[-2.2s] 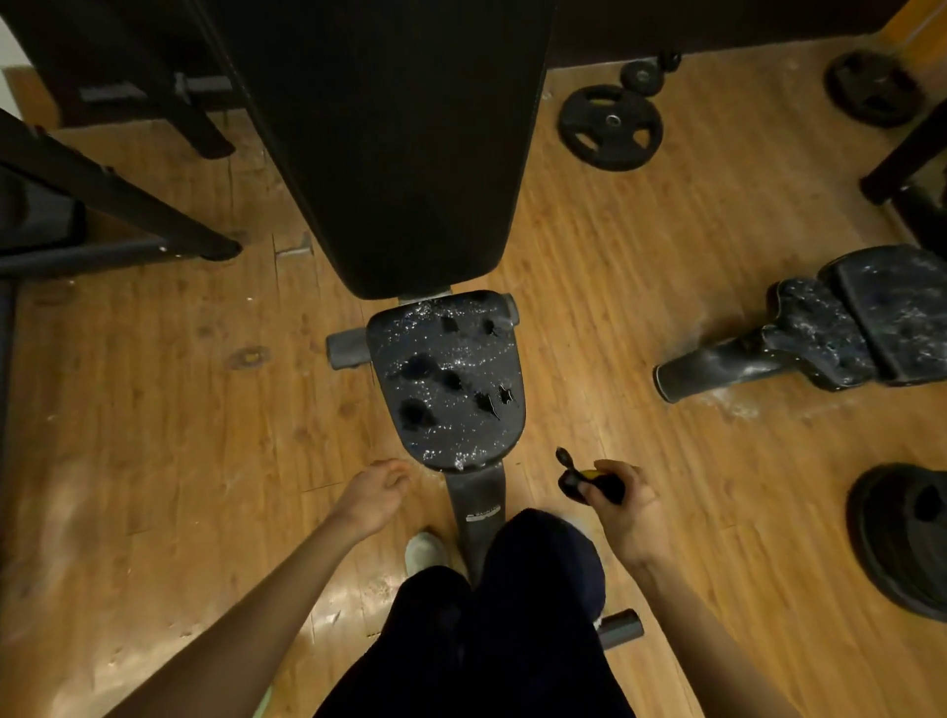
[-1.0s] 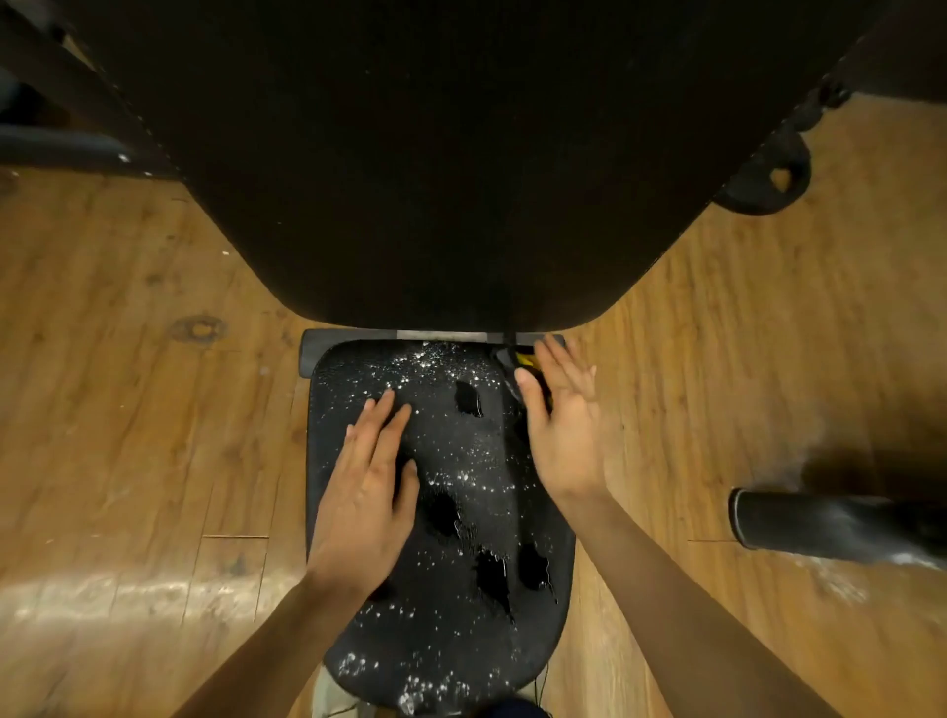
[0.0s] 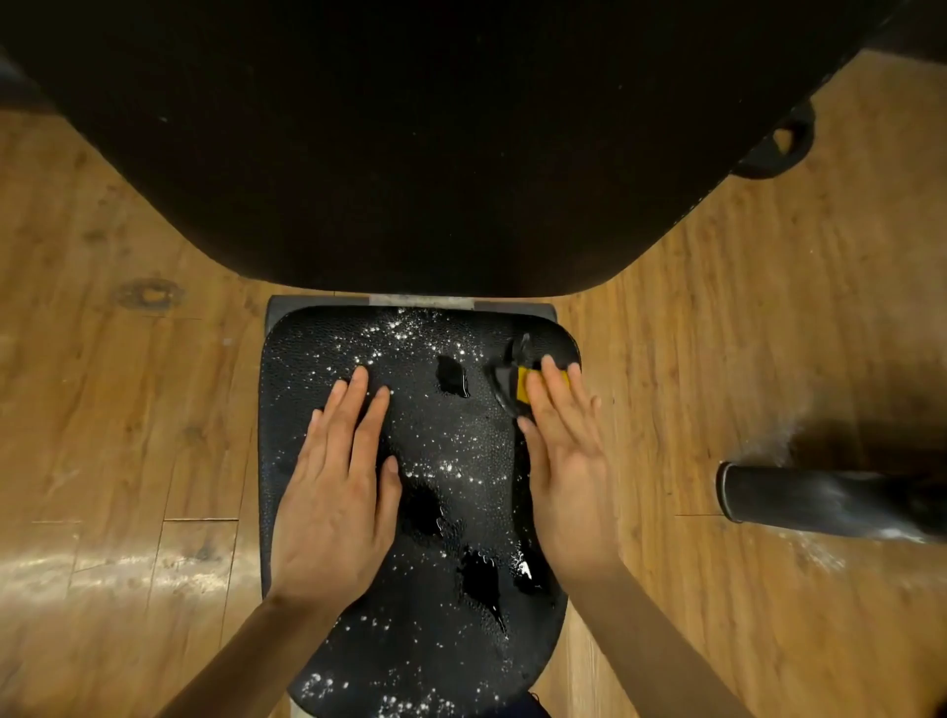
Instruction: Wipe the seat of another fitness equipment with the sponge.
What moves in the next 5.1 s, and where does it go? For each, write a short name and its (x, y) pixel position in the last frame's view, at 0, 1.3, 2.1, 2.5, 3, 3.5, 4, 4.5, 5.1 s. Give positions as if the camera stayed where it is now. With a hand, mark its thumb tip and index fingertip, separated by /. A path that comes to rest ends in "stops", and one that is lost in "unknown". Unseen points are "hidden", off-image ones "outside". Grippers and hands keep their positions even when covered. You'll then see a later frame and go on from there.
yellow and black sponge: (525, 385) (469, 374) (464, 374) (475, 379) (506, 381) (465, 437) (469, 484) (427, 396) (415, 343)
left hand: (390, 455)/(378, 391) (387, 457)/(377, 391) (385, 453)/(376, 391) (362, 467)/(351, 393) (475, 393)/(474, 340) (413, 397)/(435, 388) (442, 449)/(455, 415) (394, 491)/(423, 430) (340, 448)/(323, 384)
right hand: (527, 419)/(536, 370) (474, 413)/(464, 373) (450, 380)/(447, 406) (493, 401)/(511, 344) (494, 386)/(521, 357) (521, 452)/(500, 417) (478, 513)/(468, 484) (443, 375)/(450, 351) (376, 365)/(395, 315)

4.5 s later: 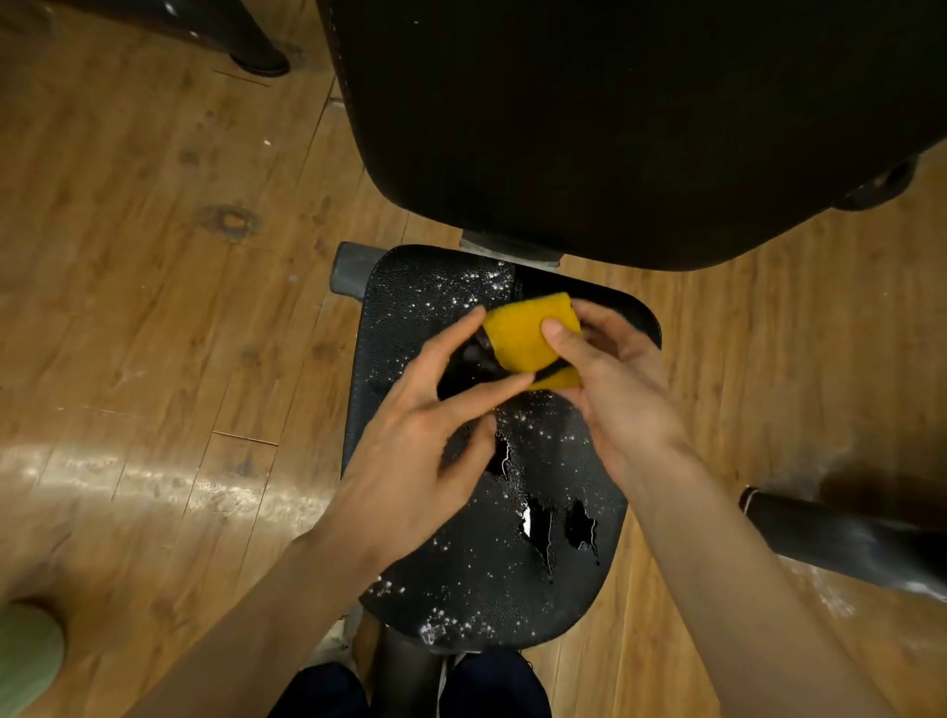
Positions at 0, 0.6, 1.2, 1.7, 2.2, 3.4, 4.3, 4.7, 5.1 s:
yellow and black sponge: (530, 340) (514, 294) (503, 257) (497, 278) (512, 279) (430, 306) (415, 251) (389, 268) (382, 261)
left hand: (489, 420)/(526, 369) (430, 378)/(422, 317) (430, 375)/(421, 313) (433, 376)/(423, 316) (431, 377)/(419, 316) (410, 444)/(373, 379) (395, 465)/(346, 403) stops
right hand: (546, 325)/(552, 306) (476, 308)/(497, 265) (492, 256)/(496, 246) (494, 289)/(500, 244) (510, 283)/(522, 241) (416, 321)/(420, 277) (389, 249)/(404, 218) (366, 276)/(375, 240) (352, 268)/(362, 244)

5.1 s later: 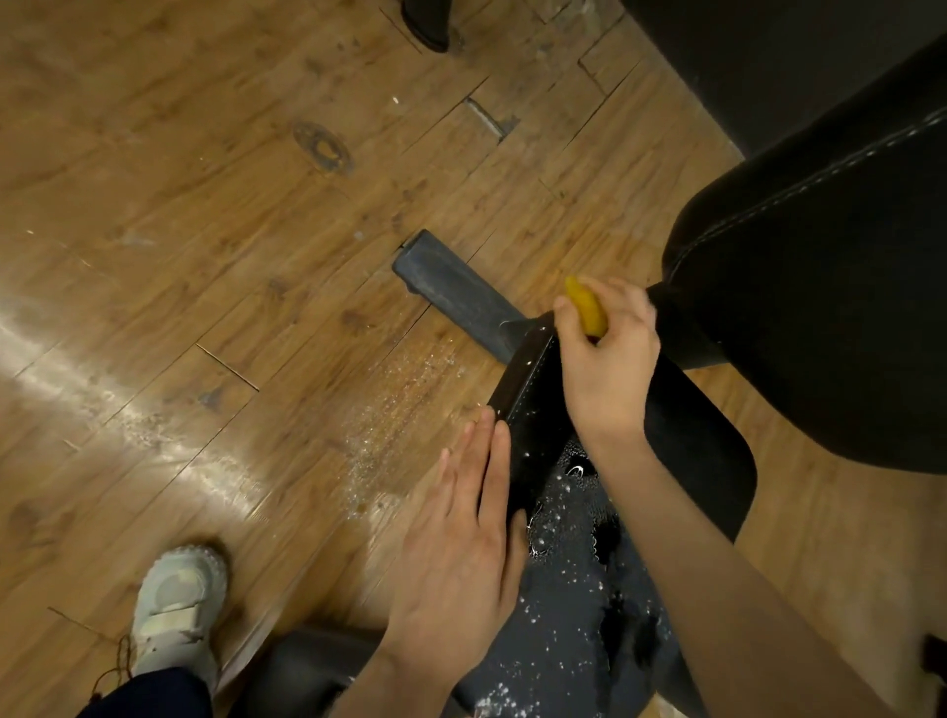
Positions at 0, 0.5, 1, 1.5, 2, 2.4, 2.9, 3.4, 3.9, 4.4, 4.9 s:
yellow and black sponge: (587, 308) (510, 369) (508, 374) (506, 351) (504, 431) (512, 437) (599, 438) (551, 433) (515, 448) (623, 492) (626, 520)
left hand: (519, 509)/(497, 426) (493, 526)/(465, 451) (494, 529)/(466, 454) (491, 527)/(462, 449) (496, 530)/(464, 448) (498, 533)/(476, 450) (501, 536)/(475, 450) (502, 540)/(486, 454) (492, 536)/(478, 449) (540, 551)/(553, 479) (545, 551)/(550, 477)
right hand: (560, 300)/(569, 281) (485, 364)/(502, 364) (470, 370)/(488, 378) (487, 340)/(502, 349) (489, 439)/(493, 393) (491, 443)/(500, 395) (591, 437)/(613, 400) (527, 434)/(543, 394) (499, 470)/(505, 423) (605, 500)/(620, 454) (624, 537)/(634, 492)

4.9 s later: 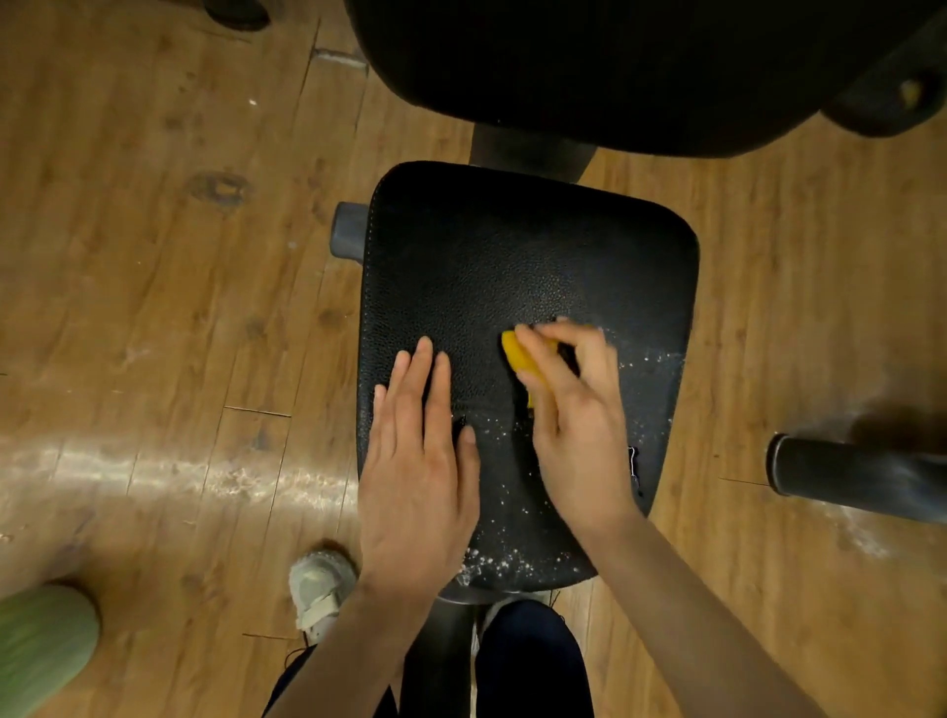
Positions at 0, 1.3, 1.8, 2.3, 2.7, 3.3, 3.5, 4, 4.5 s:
yellow and black sponge: (528, 355) (625, 327) (663, 314) (715, 417) (725, 405) (705, 258) (680, 232) (707, 250) (682, 403)
left hand: (458, 422)/(433, 355) (549, 420)/(533, 350) (608, 397)/(603, 325) (635, 367)/(647, 304) (642, 365)/(647, 305) (637, 366)/(638, 306) stops
right hand: (532, 372)/(527, 324) (621, 327)/(624, 290) (656, 314)/(669, 279) (711, 399)/(722, 363) (720, 388)/(729, 354) (711, 230)/(698, 225) (697, 191)/(668, 194) (722, 232)/(704, 220) (696, 377)/(686, 358)

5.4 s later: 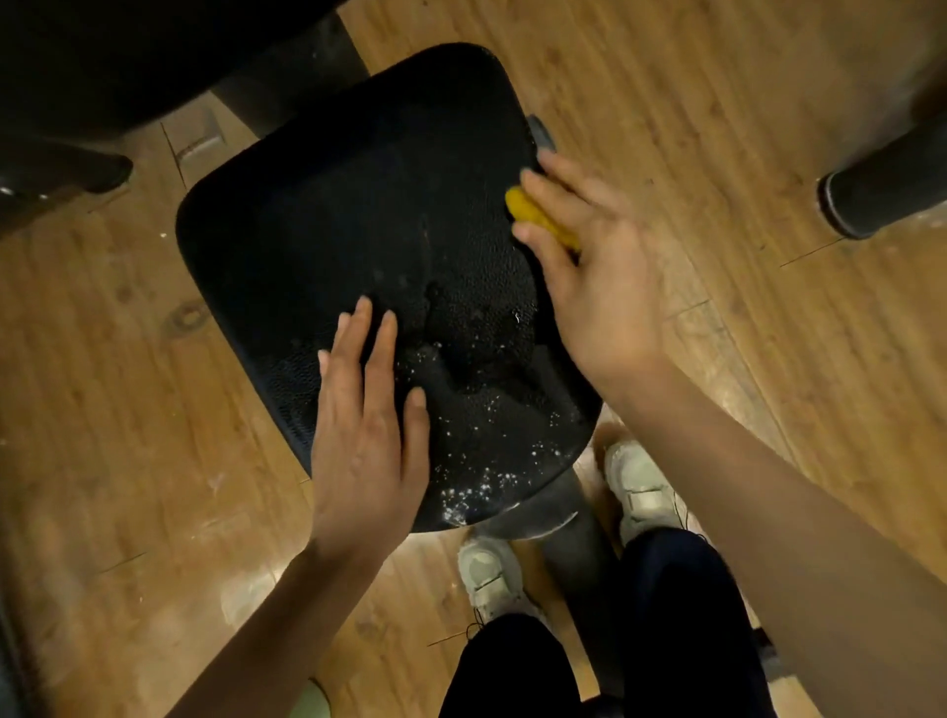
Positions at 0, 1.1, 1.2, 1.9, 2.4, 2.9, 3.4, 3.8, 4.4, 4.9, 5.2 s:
yellow and black sponge: (542, 221) (522, 381) (512, 327) (398, 371) (499, 366) (387, 305) (372, 350) (361, 319) (364, 415) (344, 452) (286, 392)
left hand: (405, 382)/(379, 313) (400, 384)/(372, 312) (370, 388)/(343, 318) (326, 401)/(292, 335) (328, 401)/(293, 335) (331, 403)/(299, 339) (326, 403)/(299, 337) (324, 401)/(292, 331) (262, 343)/(237, 276) (229, 344)/(216, 276) (224, 343)/(212, 274)
right hand: (522, 227)/(530, 178) (504, 417)/(492, 360) (500, 349)/(490, 297) (399, 404)/(378, 354) (496, 398)/(480, 340) (369, 334)/(363, 289) (364, 385)/(353, 337) (351, 349)/(336, 303) (353, 454)/(336, 409) (330, 490)/(322, 439) (275, 425)/(268, 373)

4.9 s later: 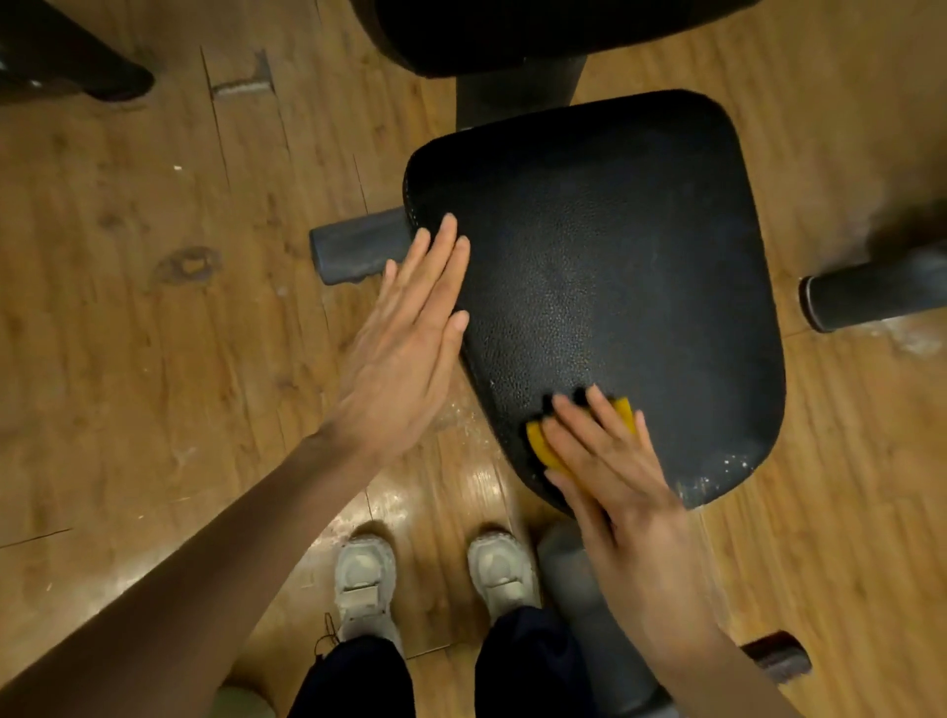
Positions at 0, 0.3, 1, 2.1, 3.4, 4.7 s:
yellow and black sponge: (577, 434) (519, 366) (497, 394) (491, 416) (569, 503) (617, 515)
left hand: (459, 306)/(458, 237) (440, 304)/(450, 234) (438, 300)/(455, 239) (432, 302)/(458, 260) (478, 381)/(498, 326) (525, 446)/(559, 388)
right hand: (558, 468)/(544, 418) (493, 396)/(498, 344) (471, 413)/(476, 357) (479, 463)/(478, 406) (557, 505)/(535, 496) (602, 523)/(606, 481)

